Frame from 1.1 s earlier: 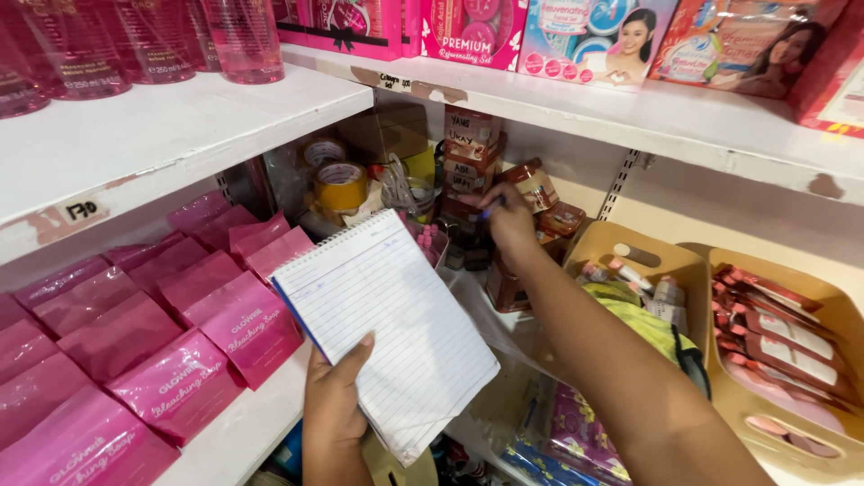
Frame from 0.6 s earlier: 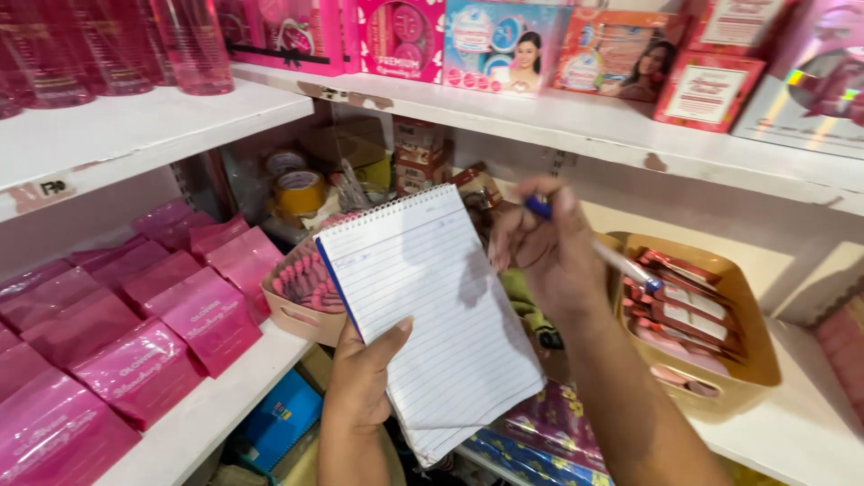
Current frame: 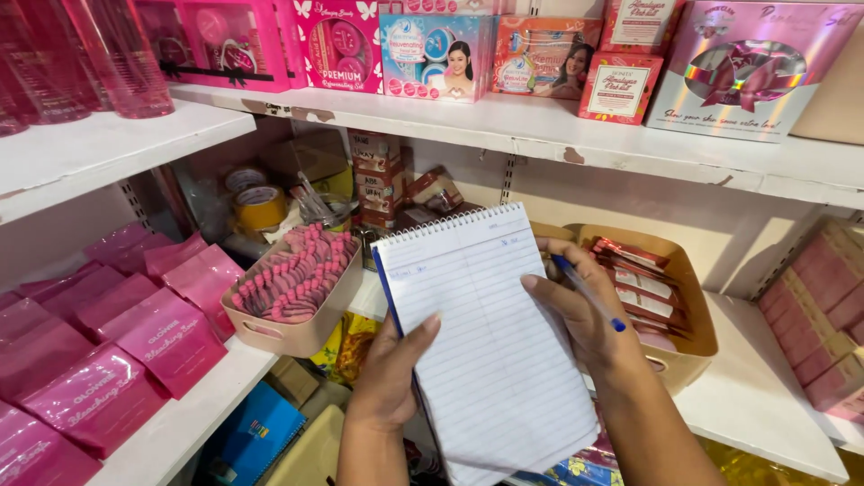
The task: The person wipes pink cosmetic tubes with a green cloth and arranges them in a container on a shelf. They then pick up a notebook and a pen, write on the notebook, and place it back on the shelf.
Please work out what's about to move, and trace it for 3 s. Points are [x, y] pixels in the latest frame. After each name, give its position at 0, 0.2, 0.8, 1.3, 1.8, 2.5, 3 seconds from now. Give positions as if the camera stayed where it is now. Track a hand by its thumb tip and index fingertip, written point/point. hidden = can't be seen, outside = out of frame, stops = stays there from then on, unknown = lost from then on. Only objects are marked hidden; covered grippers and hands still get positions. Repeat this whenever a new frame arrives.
spiral lined notebook: [486, 344] [502, 347] [516, 352] [517, 345] stops
blue ballpoint pen: [586, 290] [600, 299] [542, 284] [554, 258] [547, 261] [549, 255] [557, 247]
left hand: [435, 319]/[434, 286] [446, 300]/[441, 269] [481, 301]/[477, 270] [486, 295]/[481, 261] [487, 297]/[477, 256] [488, 293]/[476, 250] [484, 291]/[477, 253]
right hand: [524, 279]/[524, 249] [541, 287]/[549, 254] [501, 255]/[499, 242] [479, 242]/[507, 266] [469, 247]/[493, 268] [470, 245]/[491, 263] [480, 236]/[503, 257]

